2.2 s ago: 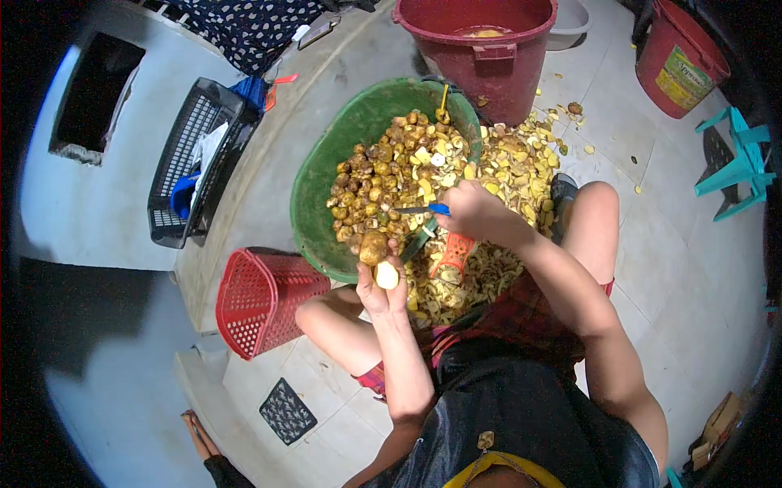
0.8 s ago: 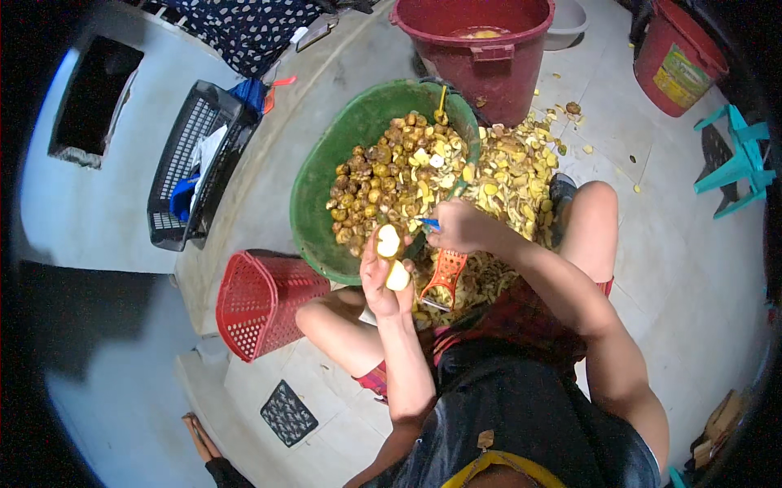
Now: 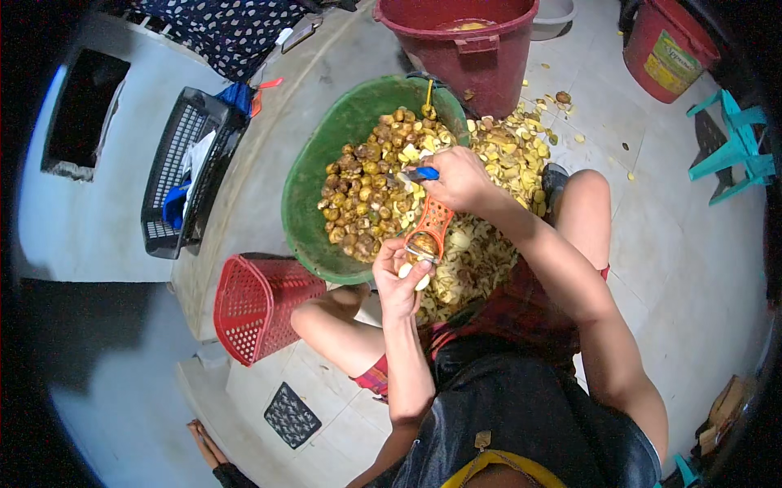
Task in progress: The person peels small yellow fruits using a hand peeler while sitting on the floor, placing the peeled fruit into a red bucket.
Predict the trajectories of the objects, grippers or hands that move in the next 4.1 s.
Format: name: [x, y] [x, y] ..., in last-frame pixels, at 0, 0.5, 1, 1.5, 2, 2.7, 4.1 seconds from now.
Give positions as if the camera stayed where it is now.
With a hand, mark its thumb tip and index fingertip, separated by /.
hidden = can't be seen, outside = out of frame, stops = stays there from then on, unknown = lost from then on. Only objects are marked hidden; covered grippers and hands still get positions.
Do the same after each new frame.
blue-handled knife: [418, 174] [432, 153] [433, 151] [436, 148] [434, 148] [431, 152] [418, 171]
orange hand peeler: [431, 227] [444, 199] [442, 196] [444, 195] [442, 195] [441, 198] [435, 221]
left hand: [426, 261]/[409, 244] [416, 263]/[399, 247] [416, 257]/[398, 242] [416, 256]/[395, 229] [412, 257]/[395, 234] [404, 254]/[392, 239] [421, 261]/[398, 242]
right hand: [424, 178]/[429, 175] [437, 162]/[441, 164] [432, 158]/[438, 162] [434, 156]/[436, 156] [430, 164]/[433, 165] [437, 166]/[439, 167] [427, 170]/[432, 169]

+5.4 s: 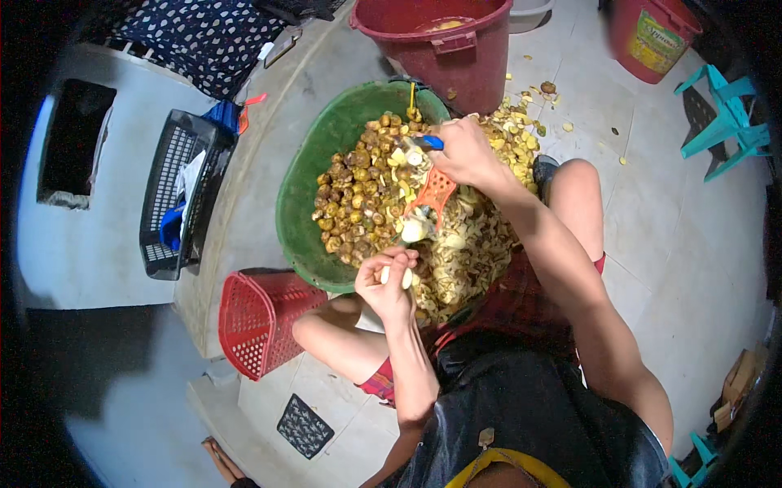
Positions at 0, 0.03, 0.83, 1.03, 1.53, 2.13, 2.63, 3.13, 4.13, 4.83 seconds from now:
blue-handled knife: [424, 142] [422, 143] [441, 167] [443, 183] [449, 183] [410, 186] [398, 227] [391, 241] [427, 143] [396, 190]
orange hand peeler: [435, 193] [435, 197] [465, 212] [466, 222] [453, 207] [419, 229] [417, 257] [413, 268] [427, 185] [404, 230]
small peeled yellow fruit: [398, 277] [405, 274] [358, 271] [366, 269] [382, 264] [372, 243] [374, 248] [373, 256] hidden hidden
oblong yellow-brown fruit: hidden hidden hidden hidden hidden [373, 217] [377, 229] [373, 233] [390, 255] [388, 249]
left hand: [409, 255]/[394, 249] [404, 251]/[392, 244] [348, 258]/[343, 252] [365, 253]/[365, 250] [384, 245]/[385, 248] [357, 237]/[367, 206] [381, 249]/[367, 217] [381, 251]/[365, 223] [389, 275]/[385, 230] [380, 271]/[379, 230]
right hand: [423, 156]/[429, 156] [421, 158]/[428, 159] [440, 191]/[462, 177] [443, 210]/[457, 187] [467, 182]/[467, 182] [411, 195]/[432, 196] [408, 233]/[423, 224] [403, 247]/[416, 237] [415, 164]/[429, 165] [402, 187]/[412, 183]

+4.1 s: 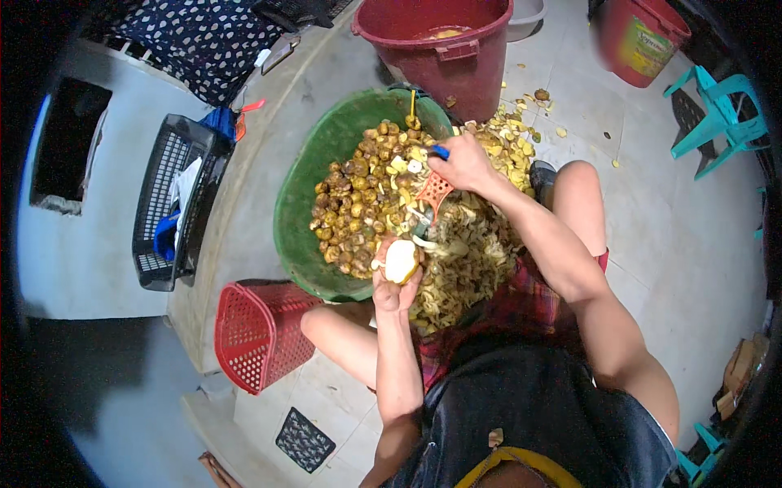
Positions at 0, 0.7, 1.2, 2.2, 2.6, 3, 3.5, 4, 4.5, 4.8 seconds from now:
blue-handled knife: [434, 150] [404, 197] [427, 155] [409, 189] [431, 151] [405, 196] [418, 164] [432, 153] [423, 161] [430, 151]
orange hand peeler: [434, 192] [413, 237] [429, 197] [417, 231] [430, 197] [415, 236] [419, 212] [431, 197] [426, 205] [429, 193]
oblong yellow-brown fruit: [401, 261] [398, 256] [397, 260] [398, 252] [401, 252] [400, 253] [391, 254] [396, 254] [398, 250] [391, 244]
left hand: [401, 281]/[394, 236] [392, 278]/[388, 238] [390, 283]/[387, 243] [393, 276]/[393, 231] [394, 277]/[393, 230] [400, 276]/[394, 232] [387, 275]/[390, 232] [390, 277]/[391, 233] [390, 275]/[388, 232] [386, 271]/[388, 227]
right hand: [423, 171]/[435, 172] [411, 193]/[419, 190] [426, 170]/[436, 166] [417, 186]/[427, 185] [422, 174]/[432, 175] [412, 191]/[423, 188] [413, 185]/[424, 181] [426, 171]/[435, 172] [418, 177]/[429, 176] [424, 168]/[435, 165]

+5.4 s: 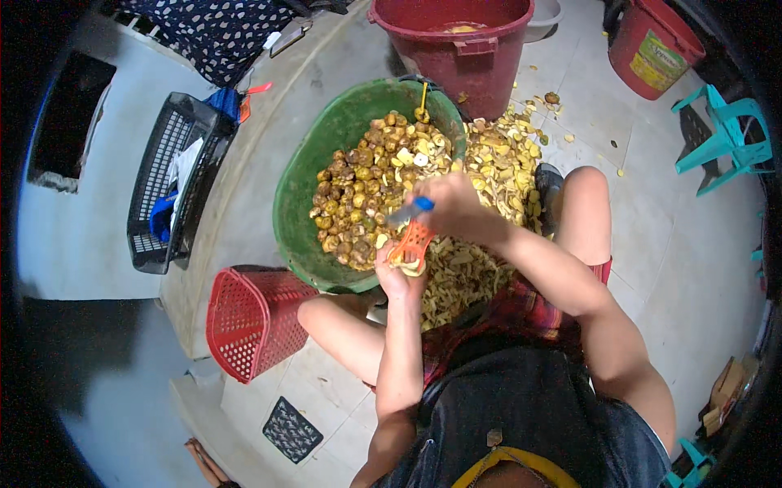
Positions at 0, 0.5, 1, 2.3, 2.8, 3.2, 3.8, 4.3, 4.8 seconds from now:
blue-handled knife: [414, 207] [414, 188] [420, 187] [417, 179] [435, 157] [432, 163] [442, 160] [534, 109] [536, 117]
orange hand peeler: [413, 243] [418, 231] [434, 224] [419, 228] [436, 201] [437, 206] [447, 205] [508, 152] [512, 159]
small peeled yellow fruit: [413, 267] [411, 267] [402, 260] [415, 264] [396, 248] [396, 247] [401, 233] [443, 105] hidden
oblong yellow-brown fruit: [395, 256] [400, 260] [376, 244] [400, 261] [369, 264] [371, 268] [380, 253] [439, 107] hidden
left hand: [385, 240]/[394, 238] [384, 246]/[388, 245] [366, 240]/[378, 238] [383, 243]/[402, 244] [372, 240]/[390, 241] [376, 240]/[387, 239] [405, 233]/[397, 229] [406, 106]/[429, 97] [442, 230]/[443, 219]
right hand: [414, 205]/[418, 198] [419, 192]/[426, 190] [430, 194]/[441, 192] [416, 194]/[427, 193] [434, 170]/[449, 172] [436, 176]/[451, 176] [444, 173]/[458, 174] [511, 114]/[519, 124] [518, 119]/[527, 131]

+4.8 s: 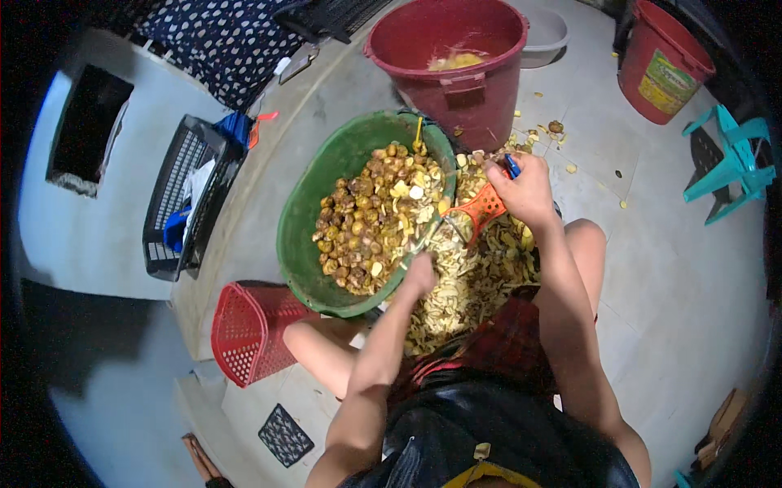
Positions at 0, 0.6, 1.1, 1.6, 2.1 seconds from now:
blue-handled knife: [510, 163] [470, 188] [453, 197] [425, 219] [420, 213]
orange hand peeler: [481, 207] [456, 231] [448, 234] [436, 258] [418, 258]
small round yellow-brown fruit: hidden hidden hidden [381, 241] [379, 269]
left hand: [427, 265]/[430, 254] [359, 288]/[359, 285] [390, 280]/[384, 282] [372, 249]/[377, 231] [370, 281]/[377, 252]
right hand: [488, 168]/[501, 178] [458, 195]/[472, 198] [451, 205]/[459, 202] [430, 225]/[450, 223] [419, 225]/[433, 227]

